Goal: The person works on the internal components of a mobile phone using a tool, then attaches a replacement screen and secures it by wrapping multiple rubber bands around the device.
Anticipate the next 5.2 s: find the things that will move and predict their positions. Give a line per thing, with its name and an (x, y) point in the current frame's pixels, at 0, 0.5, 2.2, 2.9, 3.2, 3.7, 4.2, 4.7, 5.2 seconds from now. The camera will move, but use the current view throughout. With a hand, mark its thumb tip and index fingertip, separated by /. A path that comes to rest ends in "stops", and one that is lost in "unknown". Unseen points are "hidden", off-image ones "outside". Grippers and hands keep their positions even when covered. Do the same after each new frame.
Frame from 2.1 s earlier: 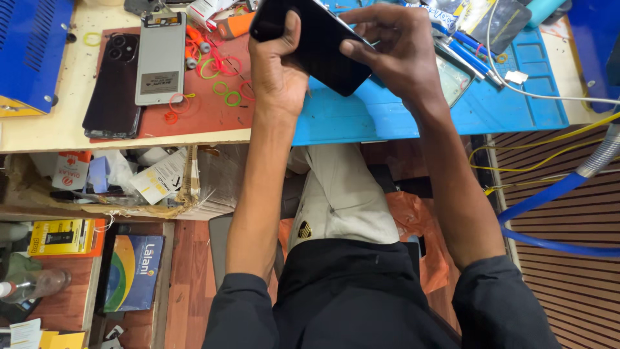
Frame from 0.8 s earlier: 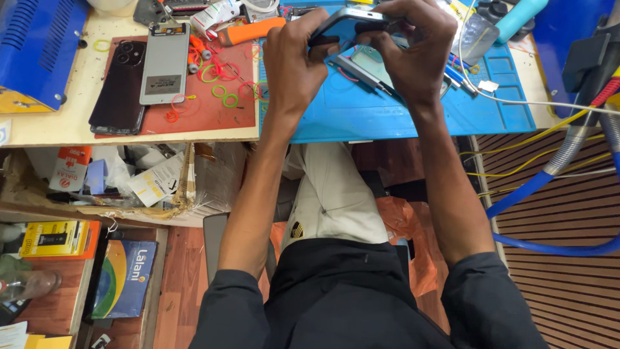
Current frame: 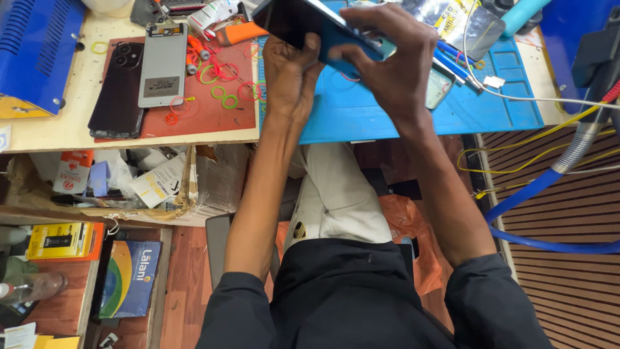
blue smartphone with black screen: (318, 29) (307, 32) (336, 56) (338, 54) (325, 63) stops
small SIM tray: hidden hidden (404, 57) (379, 43) (368, 36) (369, 29) (367, 35) (367, 41) hidden
left hand: (320, 39)/(306, 25) (306, 51)/(287, 42) (347, 51)/(356, 27) (327, 68)/(321, 43) (306, 73)/(308, 51) (306, 73)/(303, 52) (308, 71)/(301, 46) stops
right hand: (339, 50)/(347, 15) (346, 46)/(354, 23) (412, 15)/(421, 8) (395, 24)/(402, 12) (372, 19)/(379, 6) (368, 36)/(383, 18) (369, 38)/(381, 29) (369, 39)/(382, 36) (373, 57)/(379, 52)

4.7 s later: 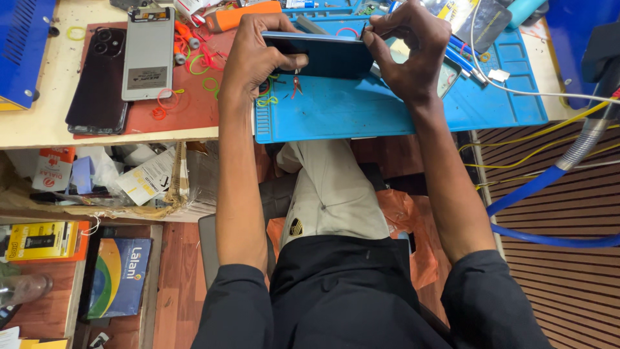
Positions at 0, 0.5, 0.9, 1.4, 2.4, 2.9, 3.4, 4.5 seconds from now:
blue smartphone with black screen: (318, 54) (322, 54) (322, 54) (324, 59) (342, 27) (373, 30) (374, 31) (436, 15)
teal phone case: (401, 54) (401, 54) (401, 54) (401, 54) (401, 54) (401, 54) (401, 54) (367, 18)
left hand: (305, 63)/(295, 35) (306, 64)/(297, 39) (304, 65)/(296, 37) (304, 72)/(301, 47) (324, 25)/(310, 2) (350, 33)/(352, 11) (348, 41)/(347, 23) outside
right hand: (367, 29)/(382, 26) (372, 49)/(378, 44) (391, 29)/(381, 29) (368, 48)/(366, 37) unknown

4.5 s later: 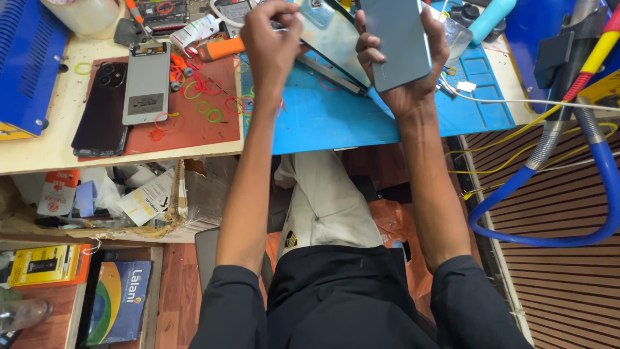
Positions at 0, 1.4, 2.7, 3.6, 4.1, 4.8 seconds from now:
blue smartphone with black screen: (395, 34) (309, 46) (267, 79) (159, 97) (236, 89) (243, 98)
teal phone case: (331, 39) (302, 47) (252, 86) (138, 107) (224, 97) (236, 104)
left hand: (294, 15)/(292, 8) (296, 40)/(278, 3) (233, 49)/(262, 46) (155, 65)/(168, 63) (240, 55)/(261, 64) (256, 69)/(264, 74)
right hand: (432, 8)/(379, 7) (310, 81)/(307, 34) (308, 66)/(307, 20) (222, 82)/(213, 75) (284, 57)/(282, 52) (320, 57)/(312, 49)

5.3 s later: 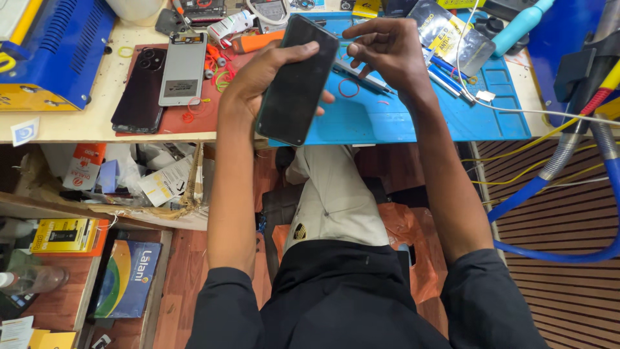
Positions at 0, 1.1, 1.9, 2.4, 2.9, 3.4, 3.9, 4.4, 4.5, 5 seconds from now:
blue smartphone with black screen: (297, 80) (318, 80) (305, 86) (311, 98) (306, 102) (272, 76) (326, 125) (307, 80) stops
teal phone case: (297, 80) (318, 80) (305, 86) (310, 98) (306, 100) (272, 76) (326, 125) (307, 80) stops
green rubber band: hidden (357, 46) (347, 52) (343, 35) (332, 40) (321, 45) (358, 103) (323, 46) stops
left hand: (314, 46)/(322, 56) (325, 45)/(339, 41) (304, 42)/(333, 44) (337, 70)/(336, 62) (338, 83)/(334, 77) (276, 26)/(300, 46) (358, 104)/(363, 101) (320, 55)/(325, 48) (307, 41)/(335, 47) (291, 28)/(334, 40)
right hand: (347, 50)/(346, 36) (359, 39)/(354, 38) (363, 44)/(354, 49) (369, 40)/(343, 40) (350, 54)/(335, 61) (379, 66)/(368, 86) (341, 49)/(349, 66) (352, 66)/(356, 68) (349, 59)/(352, 61) (351, 54)/(351, 38)

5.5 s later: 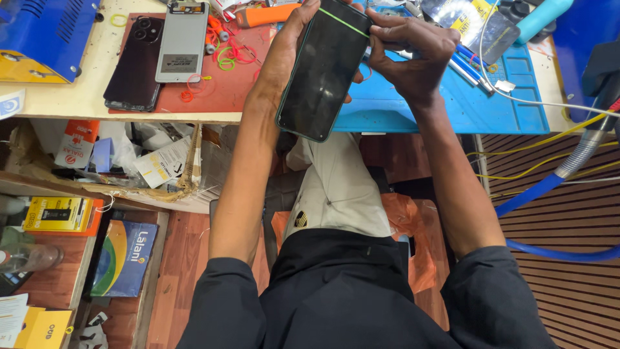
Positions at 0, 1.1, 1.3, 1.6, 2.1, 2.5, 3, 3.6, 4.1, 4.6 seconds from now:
blue smartphone with black screen: (324, 70) (277, 80) (211, 54) (222, 51) (302, 63) (301, 59) (321, 82) (313, 69) (284, 67) (324, 104)
teal phone case: (324, 70) (277, 80) (211, 54) (222, 51) (302, 63) (301, 59) (321, 80) (313, 69) (284, 67) (324, 104)
green rubber band: (344, 23) (229, 107) (198, 103) (224, 104) (290, 123) (286, 120) (283, 128) (283, 123) (261, 119) (279, 143)
yellow rubber band: hidden hidden (294, 64) (290, 65) (350, 13) (374, 21) (374, 23) (348, 16) (351, 21) (366, 75)
left hand: outside/(353, 12) (263, 25)/(297, 13) (212, 19)/outside outside/(244, 1) (307, 24)/(329, 27) (311, 25)/(330, 19) (355, 86)/(366, 30) (339, 47)/(341, 31) outside/(330, 21) (364, 86)/(365, 89)
right hand: (372, 34)/(375, 28) (312, 36)/(307, 16) (298, 17)/(295, 14) (297, 63)/(292, 60) (355, 17)/(353, 22) (426, 8)/(420, 11) (387, 13)/(417, 36) (374, 40)/(372, 25) (405, 56)/(409, 77) (377, 27)/(379, 46)

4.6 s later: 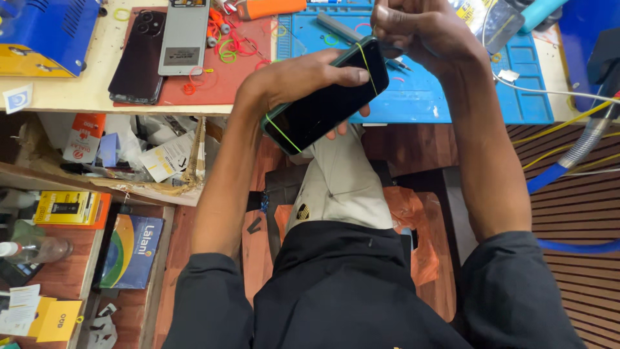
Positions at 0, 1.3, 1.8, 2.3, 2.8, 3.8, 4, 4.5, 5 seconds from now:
blue smartphone with black screen: (326, 95) (309, 64) (301, 70) (279, 72) (243, 64) (328, 71) (326, 70) (319, 60) (319, 46)
teal phone case: (326, 95) (309, 64) (301, 70) (279, 72) (243, 64) (328, 71) (326, 70) (319, 60) (319, 46)
green rubber band: (283, 134) (292, 120) (285, 126) (270, 128) (254, 108) (327, 120) (326, 119) (323, 108) (328, 86)
yellow rubber band: (368, 68) (324, 15) (314, 21) (302, 21) (314, 24) (337, 28) (329, 24) (308, 14) (288, 4)
red rubber band: hidden hidden hidden hidden (316, 79) (351, 21) (350, 17) (352, 32) hidden
left hand: (365, 77)/(367, 81) outside/(341, 23) (275, 5)/(329, 33) (237, 3)/(302, 34) (222, 21)/(253, 20) (354, 31)/(349, 28) (356, 28)/(349, 32) (334, 24)/(330, 28) (313, 15)/(331, 5)
right hand: (379, 20)/(381, 39) (349, 38)/outside (348, 30)/(347, 17) (323, 22)/(324, 16) (326, 70)/(315, 65) (359, 27)/(362, 12) (361, 27)/(360, 19) (407, 19)/(396, 27) (377, 25)/(379, 15)

